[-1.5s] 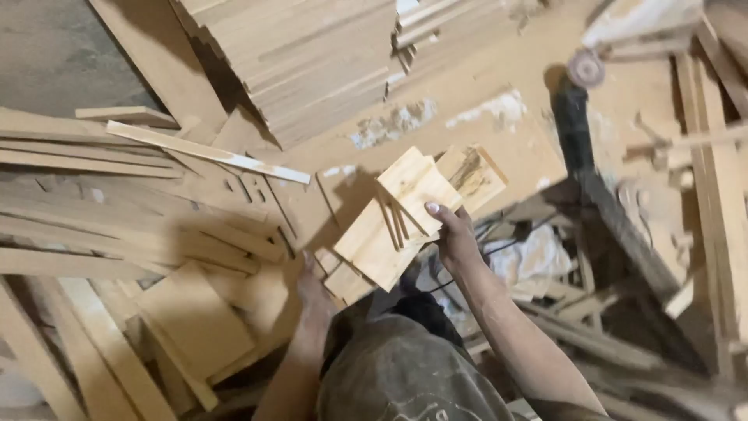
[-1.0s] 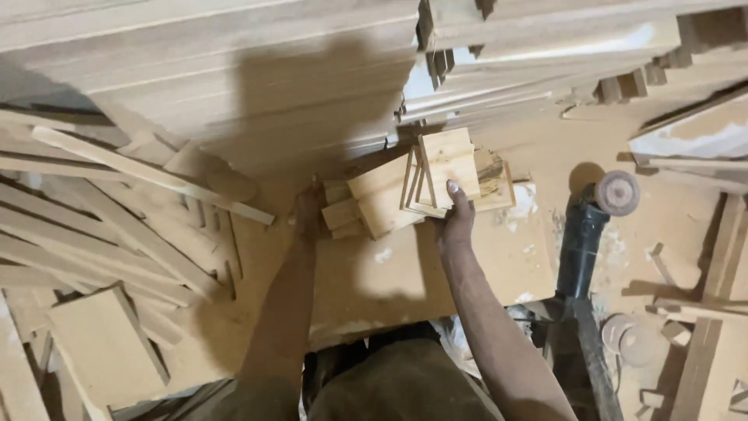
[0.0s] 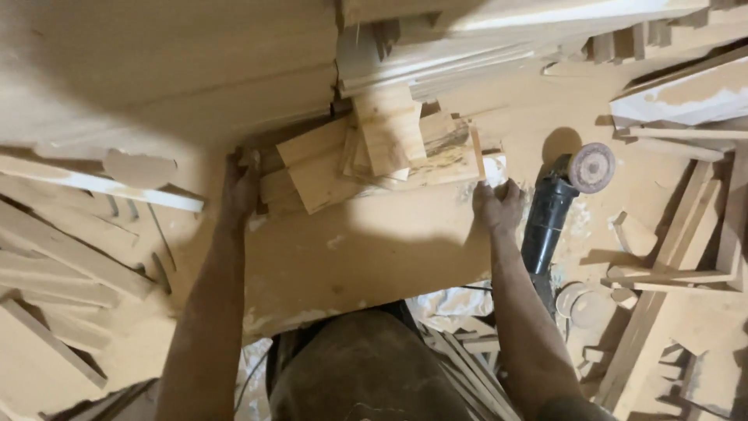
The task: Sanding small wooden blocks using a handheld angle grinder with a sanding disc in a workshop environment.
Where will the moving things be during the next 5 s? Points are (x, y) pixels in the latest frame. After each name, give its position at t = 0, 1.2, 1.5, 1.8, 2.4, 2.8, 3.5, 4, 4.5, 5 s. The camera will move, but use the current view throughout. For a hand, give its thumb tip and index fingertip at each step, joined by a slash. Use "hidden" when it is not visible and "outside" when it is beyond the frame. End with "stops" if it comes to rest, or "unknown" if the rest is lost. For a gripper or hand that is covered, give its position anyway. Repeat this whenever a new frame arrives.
pile of wooden boards: (333, 167) (318, 163) (332, 165) stops
stack of small wooden blocks: (386, 132) (390, 127) (389, 119) (401, 111) (338, 222) (323, 260) (354, 260) (341, 270) (340, 283) (340, 283)
angle grinder with sanding disc: (554, 208) (554, 208) (554, 208) (554, 208) (554, 208) (554, 208) (554, 208) (554, 208) (551, 199) (547, 249)
left hand: (251, 151)/(241, 149) (240, 151)/(237, 155) (266, 202)/(252, 184) (256, 271)/(245, 256) (234, 322)/(229, 299) (309, 295)/(285, 251) (339, 275)/(312, 243) (337, 285)/(307, 249) (309, 323)/(269, 287) (391, 290)/(383, 255)
right hand: (480, 183)/(506, 179) (371, 137)/(393, 132) (363, 128)/(388, 117) (359, 116)/(392, 105) (326, 271)/(337, 216) (328, 301)/(328, 242) (362, 284)/(394, 233) (357, 285)/(371, 233) (523, 212)/(543, 211) (526, 266)/(534, 258)

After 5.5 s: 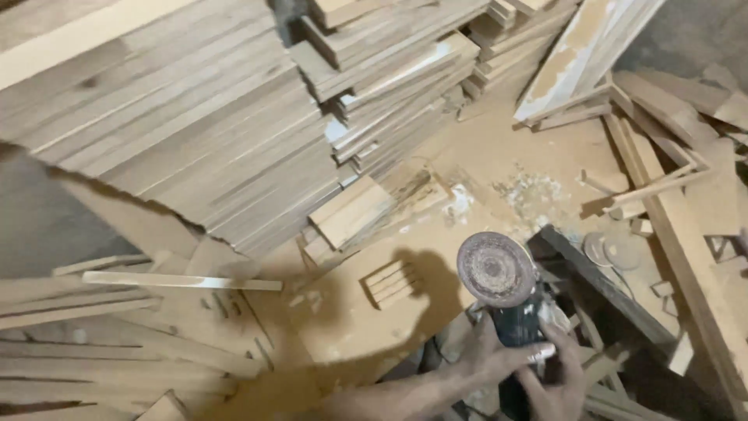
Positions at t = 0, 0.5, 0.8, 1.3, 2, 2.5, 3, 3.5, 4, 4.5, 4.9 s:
stack of small wooden blocks: (392, 284) (392, 284) (392, 284) (392, 284) (411, 272) (399, 282) (402, 287) (406, 283) (398, 291) (410, 283) (409, 285)
angle grinder with sanding disc: (512, 316) outside outside outside outside outside outside (438, 313) (432, 297) (428, 321) (424, 324)
left hand: (551, 347)/(541, 308) outside outside outside (409, 300)/(396, 254) (402, 310)/(379, 264) (404, 307)/(386, 273) (411, 322)/(396, 275) (411, 318)/(399, 275) (404, 322)/(396, 275) (401, 319)/(394, 275)
right hand: (517, 358)/(543, 325) outside/(605, 418) outside outside outside outside outside/(527, 411) (434, 350)/(462, 326) (433, 333)/(454, 310) (432, 359)/(457, 331) (432, 359)/(454, 333)

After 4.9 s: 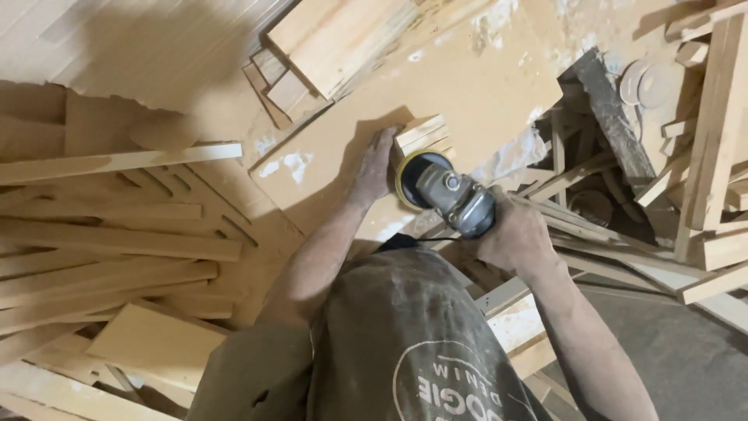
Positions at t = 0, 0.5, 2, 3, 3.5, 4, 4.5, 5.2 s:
stack of small wooden blocks: (423, 139) (421, 134) (427, 153) (427, 149) (426, 145) (411, 151) (418, 154) (419, 154)
angle grinder with sanding disc: (456, 199) (458, 180) (553, 280) (427, 189) (434, 188) (457, 191) (485, 193) (455, 211)
left hand: (411, 181)/(403, 125) (416, 177)/(405, 127) (405, 184)/(388, 134) (393, 188)/(384, 148) (396, 188)/(387, 149) (394, 188)/(385, 147) (395, 191)/(385, 148) (390, 185)/(385, 147)
right hand: (466, 239)/(488, 206) (467, 220)/(484, 190) (550, 285)/(553, 261) (426, 233)/(448, 199) (434, 230)/(455, 198) (454, 236)/(477, 207) (471, 239)/(486, 217) (448, 258)/(469, 236)

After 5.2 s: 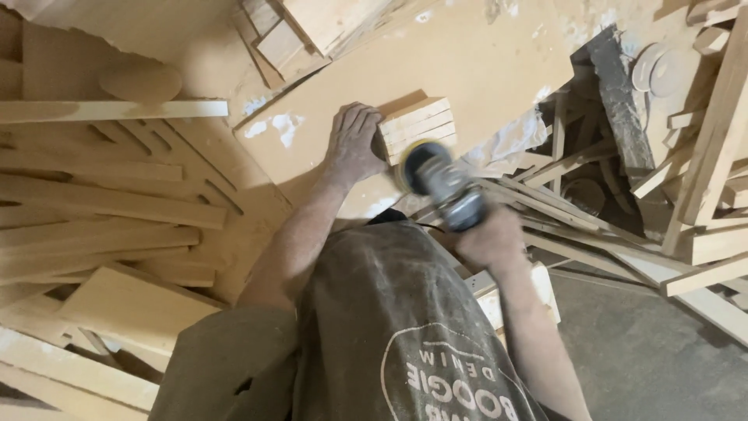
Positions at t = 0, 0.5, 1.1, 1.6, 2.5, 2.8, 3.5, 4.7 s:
stack of small wooden blocks: (417, 129) (421, 125) (412, 134) (414, 130) (410, 130) (402, 131) (424, 124) (427, 126)
angle grinder with sanding disc: (450, 192) (428, 182) (480, 140) (471, 170) (483, 161) (460, 152) (517, 245) (456, 179)
left hand: (384, 160)/(382, 120) (386, 158)/(383, 120) (393, 169)/(385, 123) (392, 169)/(385, 124) (388, 166)/(380, 121) (389, 171)/(377, 121) (430, 160)/(416, 90) (412, 175)/(406, 116)
right hand: (439, 239)/(462, 218) (441, 223)/(453, 195) (470, 189)/(496, 159) (464, 214)/(483, 185) (473, 199)/(490, 179) (453, 201)/(471, 167) (496, 239)/(506, 236) (467, 224)/(486, 193)

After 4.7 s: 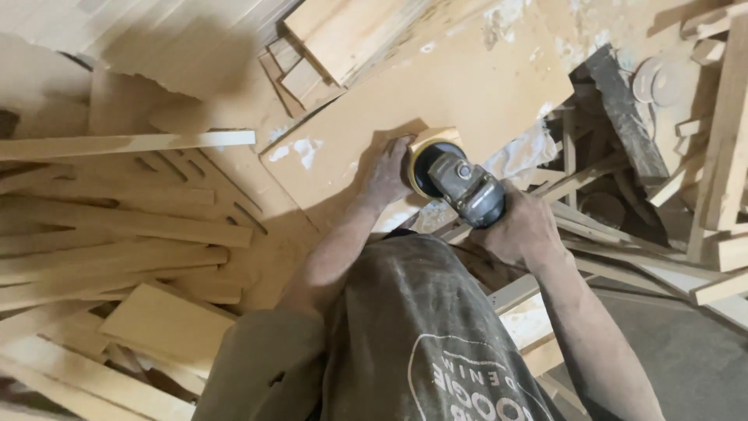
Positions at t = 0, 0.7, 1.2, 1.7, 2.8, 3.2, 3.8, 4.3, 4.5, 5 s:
stack of small wooden blocks: (435, 143) (436, 154) (431, 152) (428, 142) (501, 131) (480, 125) (494, 68) (482, 73) stops
small wooden block with knot: hidden hidden hidden hidden hidden hidden hidden (463, 154) (456, 164) (456, 175)
angle grinder with sanding disc: (465, 189) (504, 166) (486, 198) (460, 189) (556, 302) (555, 320) (508, 332) (484, 318) (479, 307) (459, 273)
left hand: (424, 189)/(415, 135) (429, 189)/(414, 133) (422, 190)/(412, 138) (419, 184)/(409, 135) (502, 144)/(486, 113) (453, 103)/(454, 109) (498, 77)/(483, 42) (453, 150)/(464, 141) (442, 191)/(462, 158) (456, 160)/(443, 156)
right hand: (478, 231)/(495, 202) (496, 212)/(519, 184) (476, 242)/(500, 220) (467, 235)/(482, 205) (540, 293)/(546, 287) (544, 307)/(548, 303) (503, 327)/(508, 319) (481, 311)/(482, 303) (475, 302)/(479, 294) (462, 269)/(458, 263)

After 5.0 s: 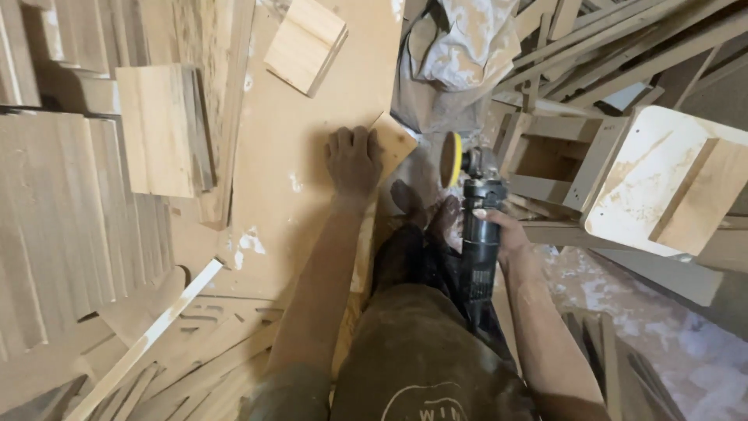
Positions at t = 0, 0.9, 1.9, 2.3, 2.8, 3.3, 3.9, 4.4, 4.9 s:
small wooden block with knot: (389, 143) (386, 140) (388, 141) (391, 141) (392, 140) (392, 140) (392, 141) (390, 140) (391, 167)
angle grinder with sanding disc: (480, 220) (462, 211) (429, 222) (434, 222) (465, 190) (469, 201) (473, 196) (504, 212) (500, 219)
left hand: (375, 132)/(363, 139) (366, 130)/(367, 137) (370, 132)/(366, 137) (376, 134)/(370, 135) (377, 133)/(373, 133) (369, 131)/(366, 132) (368, 137)/(369, 135) (402, 153)/(367, 123) (380, 178)/(387, 161)
right hand: (478, 216)/(476, 209) (450, 217)/(448, 201) (425, 217)/(416, 207) (435, 217)/(429, 208) (452, 209)/(456, 185) (465, 203)/(463, 201) (468, 198)/(464, 190) (500, 216)/(484, 199) (499, 222)/(482, 197)

